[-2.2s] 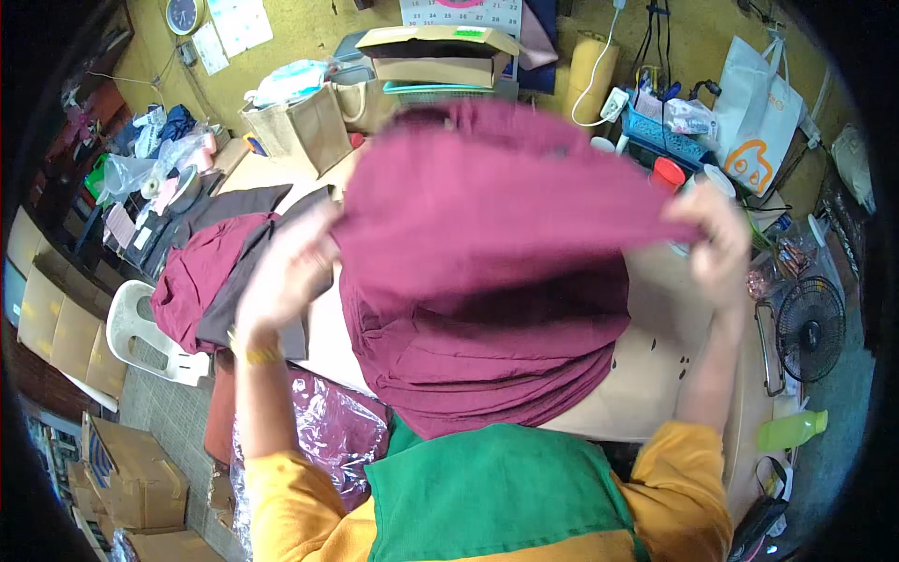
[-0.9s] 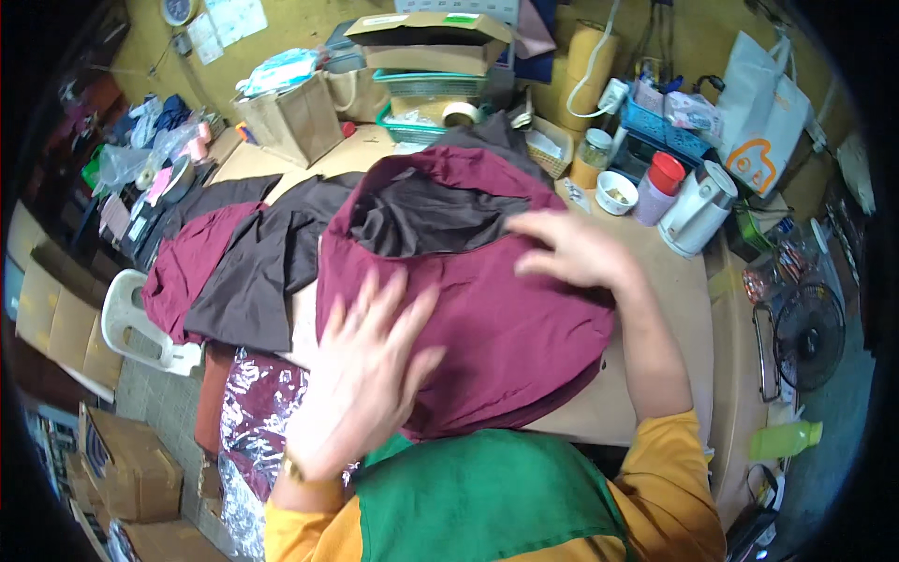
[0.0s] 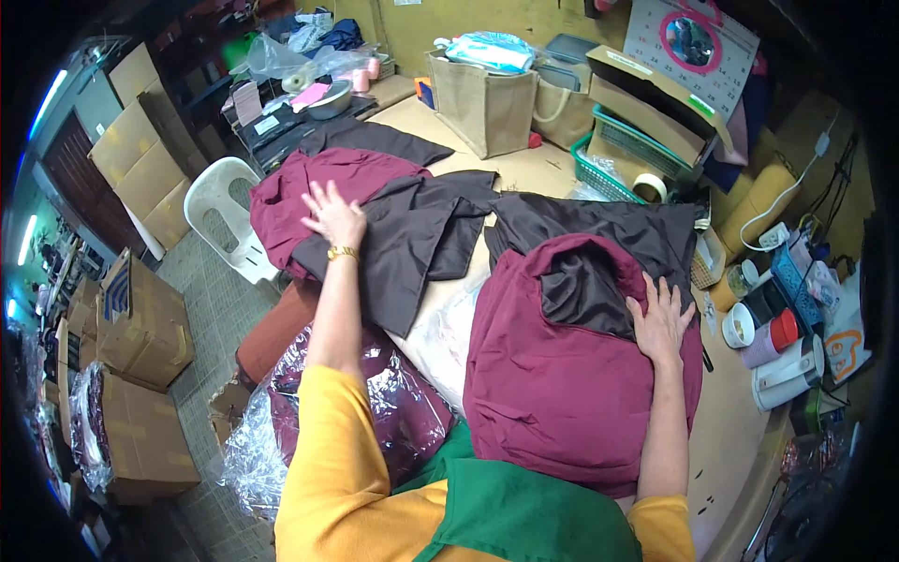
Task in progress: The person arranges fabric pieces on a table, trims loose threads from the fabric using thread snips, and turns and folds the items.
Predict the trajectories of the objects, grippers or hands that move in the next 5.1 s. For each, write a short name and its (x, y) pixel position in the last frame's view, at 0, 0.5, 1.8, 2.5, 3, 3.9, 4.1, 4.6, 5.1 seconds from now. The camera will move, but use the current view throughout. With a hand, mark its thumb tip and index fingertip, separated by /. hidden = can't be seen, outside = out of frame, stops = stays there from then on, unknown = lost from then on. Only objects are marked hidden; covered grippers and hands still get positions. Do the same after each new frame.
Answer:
maroon fabric bag with dark lining: (368, 218) (401, 192) (548, 372) (669, 265) (593, 360) stops
maroon fabric bag with dark lining: hidden hidden (426, 218) (426, 218) (426, 218) (406, 213) (464, 201) (627, 346) (673, 241)
left hand: (353, 203)/(327, 181) (417, 192)/(391, 166) (387, 356)/(401, 336) (491, 222)/(441, 121) (557, 395)/(561, 346) (364, 187)/(350, 187) (462, 117)/(463, 109) (542, 421)/(586, 394) (455, 152)/(471, 137)
right hand: (630, 303)/(650, 274) (635, 302)/(653, 276) (700, 374)/(692, 342) (806, 233)/(805, 227) (583, 344)/(604, 290) (595, 349)/(610, 299) (659, 260)/(658, 220) (771, 348)/(768, 321) (758, 193)/(756, 190)

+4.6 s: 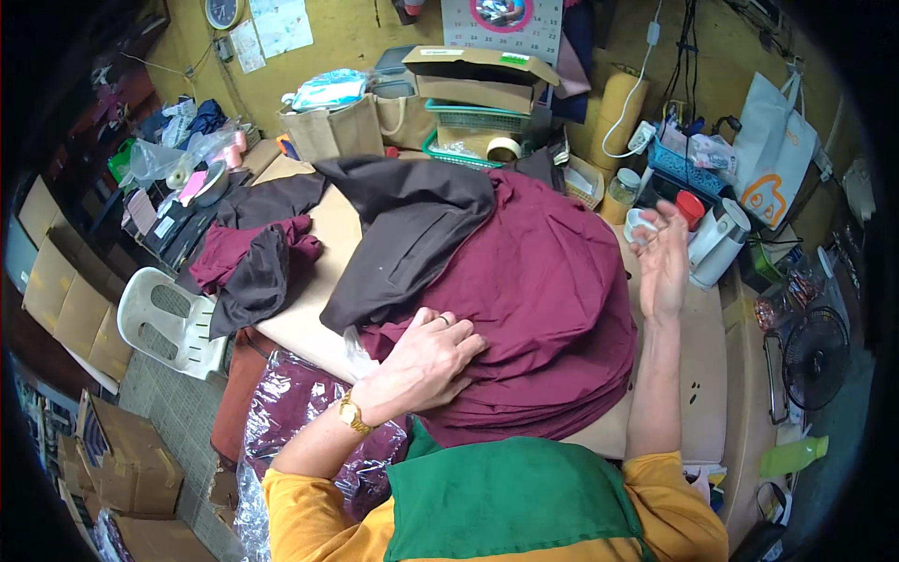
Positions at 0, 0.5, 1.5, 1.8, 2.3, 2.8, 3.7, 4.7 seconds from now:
maroon fabric bag with dark lining: (485, 281) (454, 177) (492, 306) (492, 306) (492, 306) (492, 306) (492, 306) hidden
maroon fabric bag with dark lining: (253, 264) (253, 264) (253, 264) (237, 251) (358, 312) (354, 361) (456, 266) (493, 293)
left hand: (463, 382)/(487, 340) (285, 193)/(288, 178) (331, 244)/(287, 215) (270, 234)/(271, 228) (315, 236)/(327, 211) (330, 354)/(299, 321) (308, 207)/(312, 202) (536, 334)/(505, 265)
right hand: (656, 224)/(645, 204) (576, 103)/(573, 102) (520, 291)/(496, 246) (517, 293)/(495, 244) (447, 171)/(430, 149) (398, 391)/(365, 316) (552, 197)/(546, 192) (499, 252)/(489, 201)

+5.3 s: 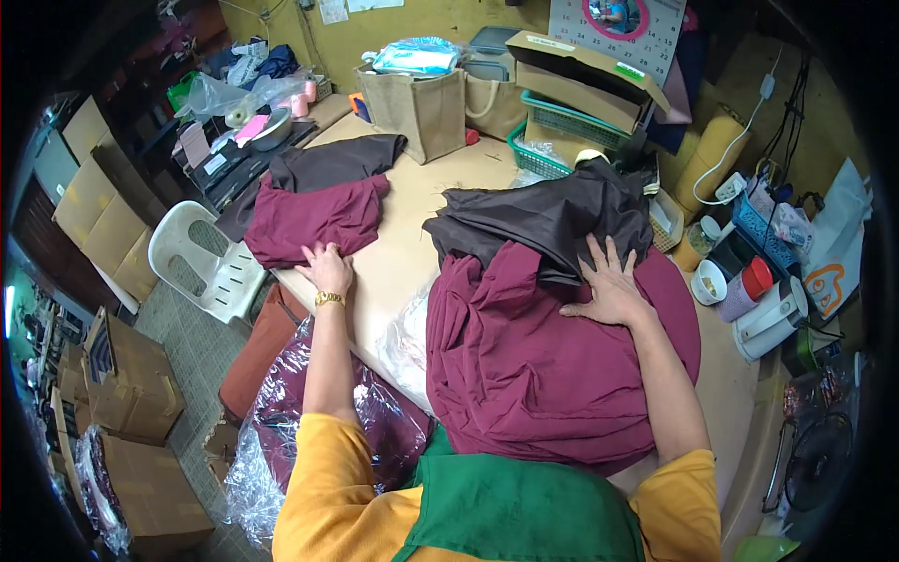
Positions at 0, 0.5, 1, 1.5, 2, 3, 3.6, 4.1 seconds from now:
maroon fabric bag with dark lining: (320, 208) (431, 245) (385, 91) (564, 303) stops
maroon fabric bag with dark lining: hidden (271, 195) (271, 195) (271, 195) (271, 195) (271, 195) (384, 310) (340, 278)
left hand: (333, 252)/(325, 236) (455, 246)/(453, 204) (270, 200)/(275, 152) (574, 336)/(566, 263) (567, 406)/(588, 329) (307, 221)/(292, 217) (367, 261)/(340, 244) (302, 98)/(318, 94)
right hand: (565, 319)/(574, 251) (446, 252)/(429, 210) (663, 6)/outside (707, 346)/(710, 288) (625, 353)/(617, 279) unknown

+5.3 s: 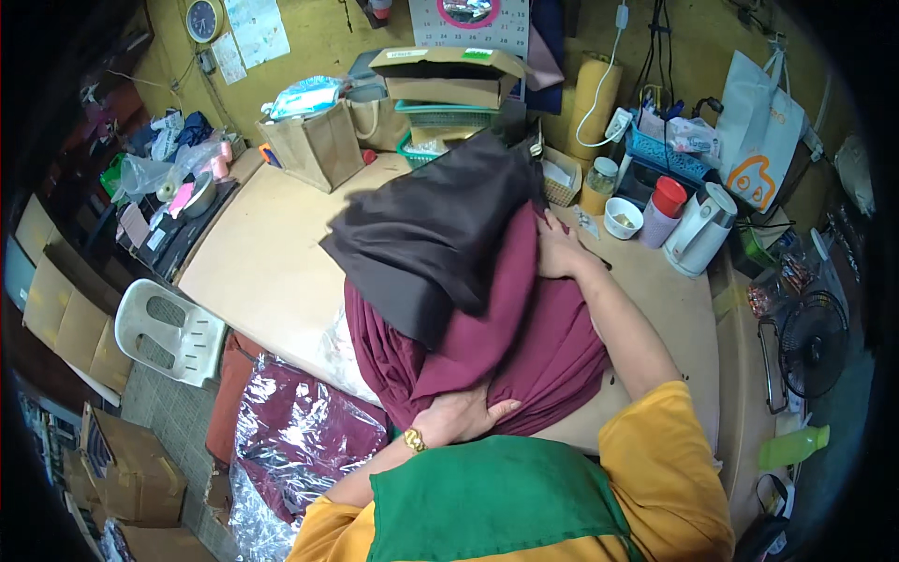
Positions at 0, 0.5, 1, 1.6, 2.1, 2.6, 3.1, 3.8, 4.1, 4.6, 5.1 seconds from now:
maroon fabric bag with dark lining: (464, 274) (490, 297) (485, 311) (502, 310) (485, 306) (314, 219) (283, 205) (309, 224) (315, 221) (356, 213) (504, 353)
stack of maroon fabric bags: (485, 323) (490, 327) (485, 332) (501, 327) (497, 324) (336, 245) (291, 224) (321, 243) stops
black thread snips: (605, 263) (605, 263) (605, 263) (605, 263) (605, 263) (605, 263) (605, 263) (605, 263) (605, 263) (585, 255) (556, 346)
left hand: (515, 399)/(492, 348) (381, 318)/(317, 282) (397, 394)/(346, 354) (396, 395)/(408, 386) (395, 357)/(412, 354) (205, 310)/(216, 294) (230, 309)/(241, 300) (237, 268)/(201, 250) (281, 215)/(267, 219) (309, 205)/(306, 190) (424, 361)/(408, 324)
right hand: (521, 267)/(523, 223) (575, 267)/(594, 211) (590, 321)/(600, 302) (667, 299)/(621, 309) (600, 288)/(584, 295) (464, 101)/(462, 101) (367, 133)/(367, 142) (526, 212)/(526, 202) (564, 265)/(571, 246) (579, 266)/(578, 261) (536, 347)/(532, 332)

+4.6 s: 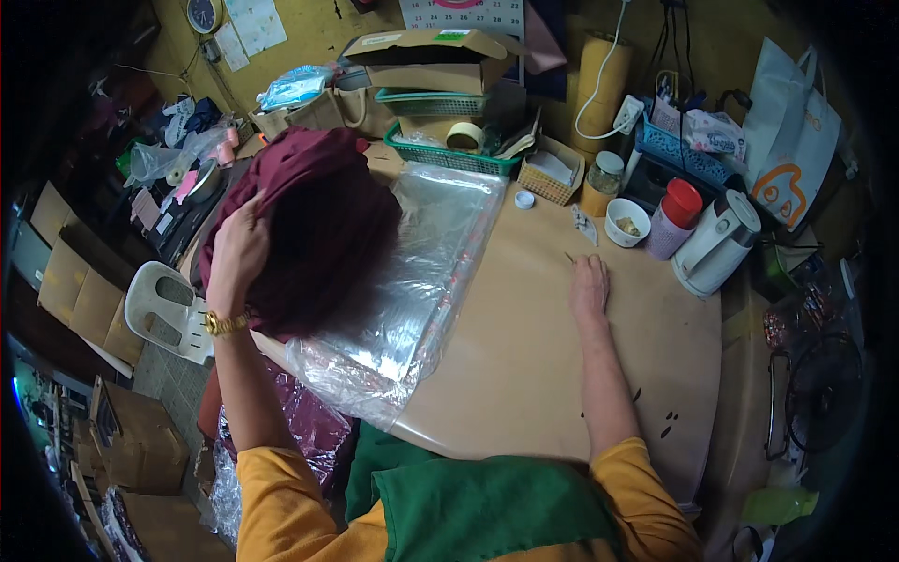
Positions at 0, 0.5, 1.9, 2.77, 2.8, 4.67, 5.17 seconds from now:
maroon fabric bag with dark lining: (295, 225) (467, 371) (445, 393) (434, 391) (434, 392) (494, 380) (503, 377)
black thread snips: (579, 264) (500, 393) (431, 434) (369, 431) (365, 430) (497, 384) (509, 394)
left hand: (263, 212)/(265, 193) (384, 369)/(370, 330) (426, 393)/(430, 406) (437, 434)/(450, 406) (437, 435)/(451, 407) (163, 555)/(131, 548) (373, 294)/(352, 286)
right hand: (576, 272)/(577, 266) (502, 369)/(500, 352) (483, 387)/(484, 398) (464, 374)/(476, 408) (463, 373)/(476, 407) (543, 367)/(550, 340) (564, 350)/(567, 328)

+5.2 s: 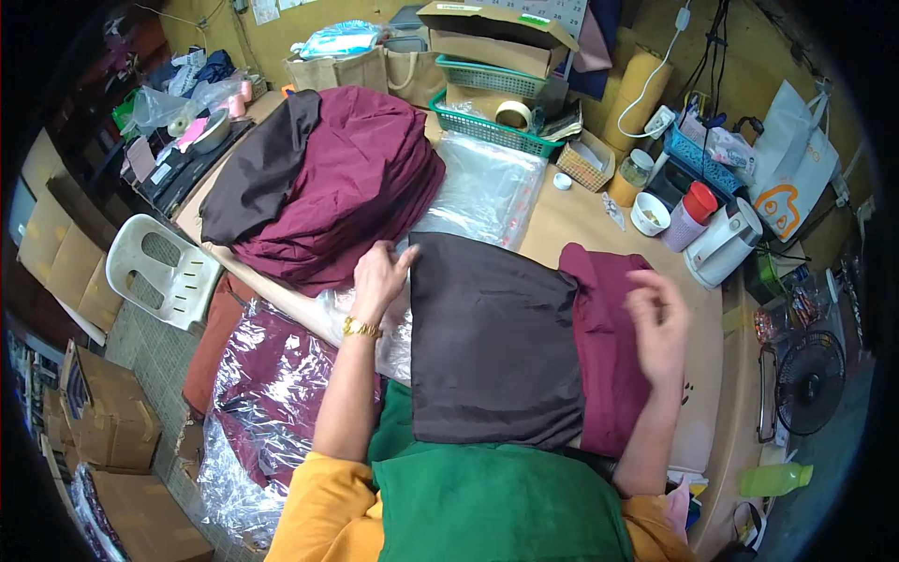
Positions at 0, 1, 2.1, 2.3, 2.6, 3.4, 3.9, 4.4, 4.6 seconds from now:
maroon fabric bag with dark lining: (541, 344) (560, 345) (573, 354) (573, 354) (558, 349) (568, 335) (565, 340) stops
black thread snips: (655, 306) (510, 292) (481, 302) (495, 306) (532, 286) (615, 244) (608, 260) (600, 264) (583, 263)
left hand: (410, 254)/(384, 245) (407, 280)/(409, 254) (445, 292)/(452, 310) (445, 294)/(452, 310) (374, 261)/(379, 247) (477, 301)/(469, 261) (428, 271)/(429, 284) (456, 299)/(440, 295) (455, 315)/(436, 311)
right hand: (625, 306)/(627, 286) (477, 293)/(497, 300) (496, 319)/(494, 302) (494, 304)/(498, 293) (496, 279)/(502, 294) (591, 227)/(587, 249) (585, 241)/(583, 263) (575, 244)/(575, 265) (557, 248)/(562, 268)

